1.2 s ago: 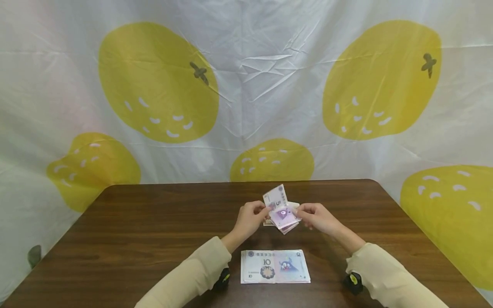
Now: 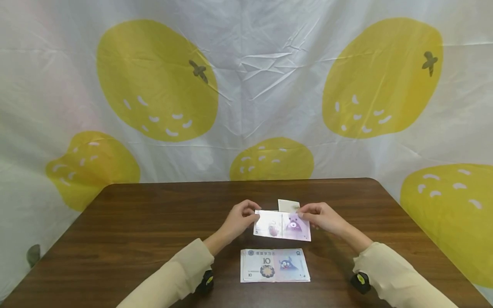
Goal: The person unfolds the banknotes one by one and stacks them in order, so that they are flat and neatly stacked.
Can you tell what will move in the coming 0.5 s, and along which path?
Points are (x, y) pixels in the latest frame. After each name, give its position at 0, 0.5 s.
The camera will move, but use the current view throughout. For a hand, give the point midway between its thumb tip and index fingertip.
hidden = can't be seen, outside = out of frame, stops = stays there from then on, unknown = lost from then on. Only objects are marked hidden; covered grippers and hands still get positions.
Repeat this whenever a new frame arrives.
light purple 5 banknote: (282, 225) (282, 238)
left hand: (262, 209) (260, 222)
right hand: (299, 212) (296, 222)

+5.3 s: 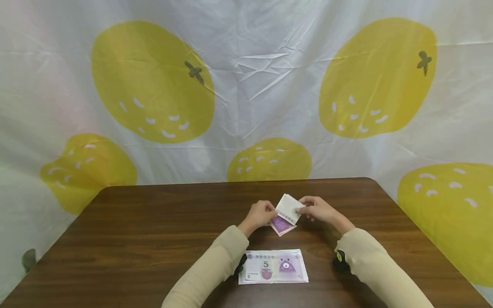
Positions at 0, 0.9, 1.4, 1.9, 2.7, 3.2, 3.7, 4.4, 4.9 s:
pale green 1 banknote: (290, 209) (284, 209) (284, 209) (282, 202) (282, 211) (279, 219) (278, 236) (276, 262) (276, 265)
left hand: (277, 210) (273, 200) (272, 201) (267, 197) (265, 199) (261, 204) (259, 221) (255, 246) (254, 247)
right hand: (297, 206) (293, 201) (295, 201) (297, 198) (301, 198) (298, 209) (298, 223) (296, 246) (296, 250)

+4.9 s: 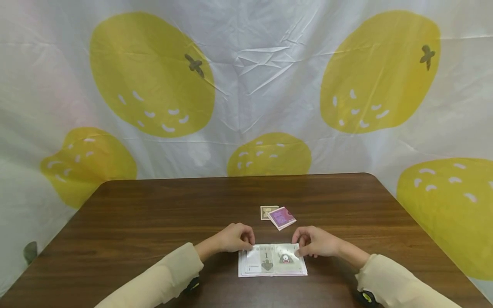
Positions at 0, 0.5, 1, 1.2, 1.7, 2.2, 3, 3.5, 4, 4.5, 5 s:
dark purple banknote: (282, 218) (282, 218) (282, 218) (282, 218) (280, 218) (280, 219) (280, 207) (278, 197) (278, 198) (279, 203) (278, 202)
left hand: (254, 242) (254, 239) (263, 214) (266, 211) (271, 213) (271, 214) (270, 207) (271, 198) (271, 199) (272, 199) (265, 198)
right hand: (295, 244) (295, 241) (299, 213) (297, 212) (293, 214) (292, 215) (290, 203) (289, 204) (290, 202) (291, 202) (295, 203)

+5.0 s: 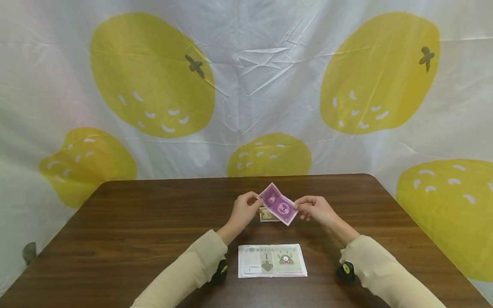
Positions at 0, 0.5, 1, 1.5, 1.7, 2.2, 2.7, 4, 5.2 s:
dark purple banknote: (278, 204) (278, 211) (277, 221) (275, 243) (274, 250) (275, 257) stops
left hand: (265, 198) (263, 199) (263, 208) (260, 230) (260, 235) (258, 243) (259, 244) (260, 212) (262, 213)
right hand: (295, 203) (295, 201) (294, 209) (292, 228) (292, 234) (291, 241) (291, 243) (286, 207) (283, 209)

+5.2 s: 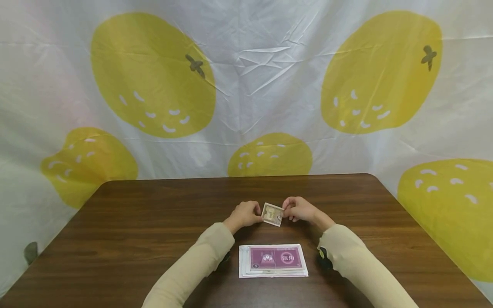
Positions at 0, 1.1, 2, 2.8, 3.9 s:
small brown banknote: (272, 215) (278, 216) (278, 213) (278, 206) (276, 250)
left hand: (263, 213) (269, 207) (271, 202) (263, 199) (261, 235)
right hand: (284, 209) (286, 205) (287, 206) (295, 202) (290, 238)

